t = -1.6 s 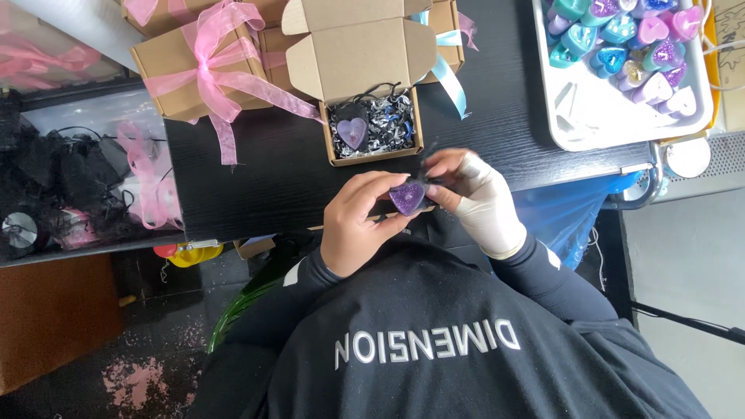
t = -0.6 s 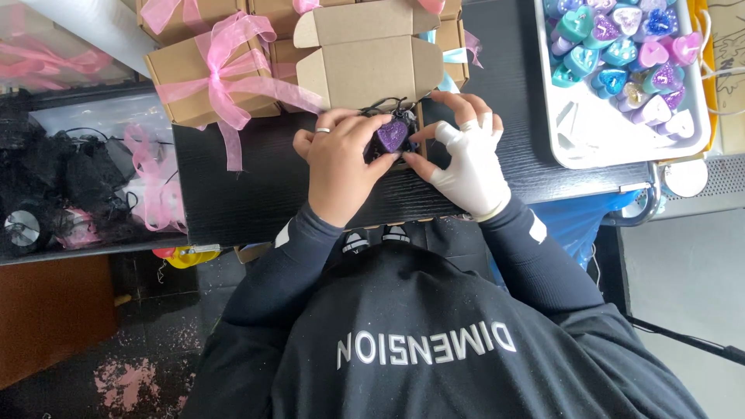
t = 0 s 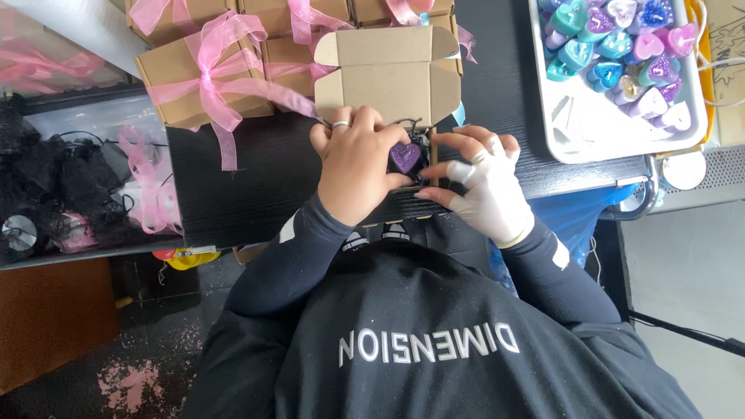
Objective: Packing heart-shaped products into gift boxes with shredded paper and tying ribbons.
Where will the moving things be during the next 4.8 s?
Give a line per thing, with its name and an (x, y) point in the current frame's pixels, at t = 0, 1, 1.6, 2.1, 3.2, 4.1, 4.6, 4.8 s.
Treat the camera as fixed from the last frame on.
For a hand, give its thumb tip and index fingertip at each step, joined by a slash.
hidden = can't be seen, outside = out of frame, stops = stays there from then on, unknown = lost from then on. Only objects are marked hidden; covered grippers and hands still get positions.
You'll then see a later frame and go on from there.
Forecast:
dark purple glitter heart: (405, 156) (403, 149) (403, 158) (405, 154) (403, 153) (421, 160) (430, 164) (430, 164)
pale lavender heart: hidden hidden (380, 161) (379, 161) (377, 162) (398, 173) stops
brown cardboard gift box: (389, 147) (393, 148) (394, 152) (395, 152) (395, 156) (413, 160) (418, 164) (419, 168)
left hand: (405, 184)/(404, 146) (374, 183)/(385, 137) (380, 179)/(381, 147) (380, 183)/(384, 146) (402, 204)/(382, 190) (409, 189)/(374, 135) (425, 199)/(383, 157) (413, 204)/(367, 141)
right hand: (421, 201)/(426, 177) (393, 166)/(407, 134) (405, 177)/(404, 147) (412, 212)/(424, 191) (396, 204)/(424, 149) (423, 210)/(439, 159) (446, 215)/(516, 118) (443, 212)/(521, 112)

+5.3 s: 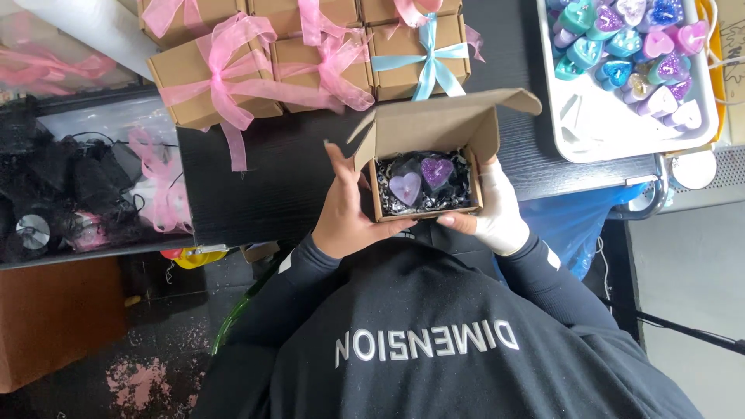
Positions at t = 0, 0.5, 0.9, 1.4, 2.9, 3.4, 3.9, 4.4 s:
brown cardboard gift box: (424, 178) (418, 186) (414, 199) (409, 183) (427, 203) (420, 170) stops
blue plastic bag of shredded paper: (568, 222) (568, 222) (568, 222) (568, 222) (568, 222) (558, 226) (533, 236) (515, 225)
left hand: (412, 220)/(326, 140) (401, 229)/(364, 148) (392, 223)/(384, 166) (394, 217)/(349, 149) (418, 248)/(398, 161) (420, 207)/(408, 142) (450, 274)/(464, 265) (453, 233)/(445, 221)
right hand: (442, 225)/(472, 131) (432, 239)/(463, 139) (428, 236)/(462, 182) (431, 201)/(479, 130) (457, 245)/(474, 170) (538, 226)/(589, 233) (512, 200)/(502, 197) (504, 206)/(488, 203)

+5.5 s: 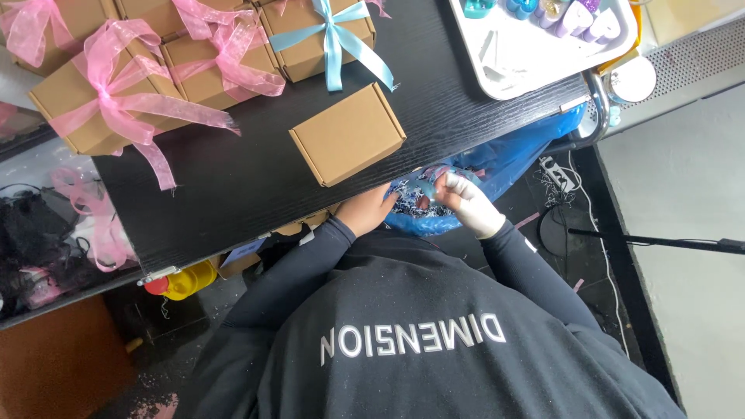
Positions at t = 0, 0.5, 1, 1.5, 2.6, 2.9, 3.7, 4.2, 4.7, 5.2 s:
brown cardboard gift box: (348, 135) (348, 135) (348, 135) (348, 135) (349, 149) (338, 149) (345, 205) (329, 172) (314, 173) (318, 178)
light blue satin ribbon: (426, 189) (381, 207) (362, 236) (348, 211) (345, 251) (371, 226) (313, 255) (368, 153) (350, 176) (350, 154)
blue plastic bag of shredded paper: (468, 178) (486, 178) (398, 205) stops
left hand: (397, 196)/(396, 175) (388, 232)/(395, 223) (365, 261)/(358, 238) (325, 278)/(301, 244) (277, 268)/(301, 245) (315, 225)/(334, 207) (312, 205)/(320, 173) (308, 169)/(272, 144) (278, 183)/(196, 108) (381, 195)/(296, 102)
right hand: (437, 194)/(436, 196) (404, 212)/(405, 210) (367, 241)/(358, 224) (385, 187)/(357, 163) (387, 183)/(362, 110) (357, 189)/(367, 113) (375, 174)/(328, 138) (357, 140)/(345, 92) (333, 194)/(317, 145) (361, 130)/(344, 137)

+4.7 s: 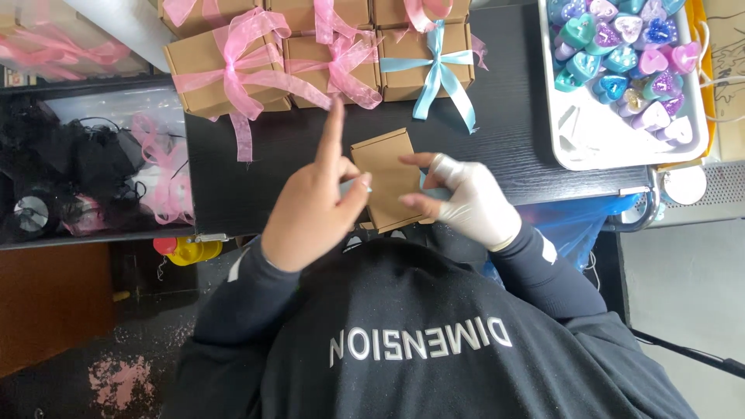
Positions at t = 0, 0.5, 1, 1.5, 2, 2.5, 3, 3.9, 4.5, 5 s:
brown cardboard gift box: (389, 180) (407, 186) (396, 194) (394, 195) (396, 195) (399, 194) (400, 190) (402, 194) (443, 181) (443, 180)
light blue satin ribbon: (433, 192) (427, 172) (458, 169) (468, 168) (468, 176) (476, 184) (414, 199) (415, 191) (437, 180) (439, 182)
left hand: (367, 182)/(326, 97) (457, 217)/(424, 117) (413, 245)/(436, 159) (409, 247)/(429, 158) (414, 246)/(434, 172) (418, 245)/(436, 163) (424, 205)/(433, 153) (413, 193)/(425, 147) (420, 174)/(417, 138) (414, 183)/(421, 146)
right hand: (407, 204)/(404, 156) (446, 153)/(423, 155) (476, 135)/(462, 145) (503, 130)/(499, 148) (499, 177)/(504, 141) (546, 179)/(537, 138) (377, 266)/(352, 244) (435, 155)/(436, 134) (468, 169)/(482, 155) (454, 182)/(471, 177)

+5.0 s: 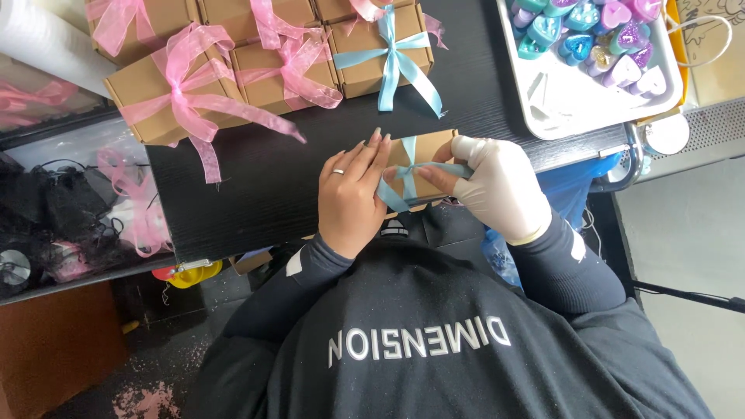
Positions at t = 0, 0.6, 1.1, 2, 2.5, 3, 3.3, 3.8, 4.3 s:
brown cardboard gift box: (411, 171) (414, 174) (416, 173) (422, 174) (429, 187) (455, 188) (460, 184) (383, 188) (369, 210)
light blue satin ribbon: (407, 173) (405, 177) (407, 176) (415, 176) (423, 190) (454, 189) (462, 188) (377, 190) (358, 214)
left hand: (384, 177)/(385, 139) (392, 176)/(393, 143) (388, 172)/(394, 141) (376, 169)/(376, 140) (373, 176)/(378, 157) (337, 232)/(365, 225) (349, 218)/(373, 221) (329, 190)/(365, 181) (307, 195)/(352, 185)
right hand: (420, 172)/(439, 164) (434, 177)/(451, 167) (445, 167)/(456, 165) (458, 177)/(476, 204) (470, 193)/(488, 218) (506, 186)/(527, 204) (520, 179)/(528, 187) (446, 189)/(451, 206) (423, 226)/(411, 209)

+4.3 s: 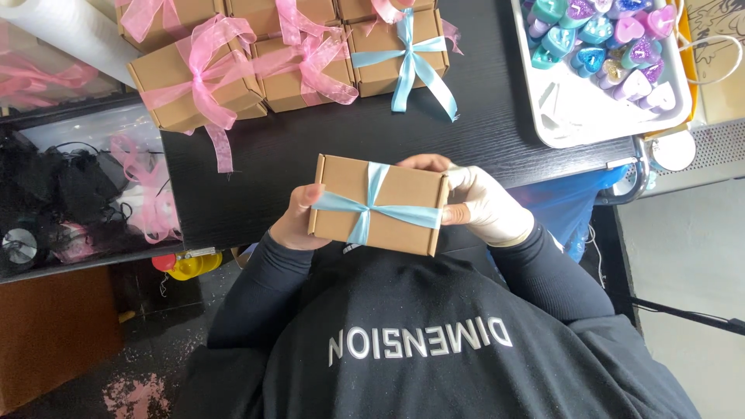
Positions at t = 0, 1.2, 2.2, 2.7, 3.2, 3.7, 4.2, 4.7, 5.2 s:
brown cardboard gift box: (378, 205) (392, 169) (395, 175) (395, 178) (390, 172) (395, 172) (403, 175) stops
light blue satin ribbon: (368, 208) (388, 168) (402, 174) (373, 156) (385, 168) (390, 168) (403, 164) (401, 161) (407, 160)
left hand: (317, 187)/(360, 181) (378, 166)/(356, 133) (420, 226)/(415, 203) (363, 154)/(347, 116) (332, 106)/(322, 91) (394, 182)/(379, 160) (409, 180)/(396, 167) (402, 172)/(397, 130) (401, 172)/(393, 133)
right hand: (434, 220)/(422, 204) (434, 182)/(448, 194) (434, 159)/(436, 175) (436, 161)/(440, 177) (443, 176)/(447, 189) (448, 175)/(443, 189) (448, 163)/(446, 180) (420, 192)/(436, 193) (398, 204)/(414, 181)

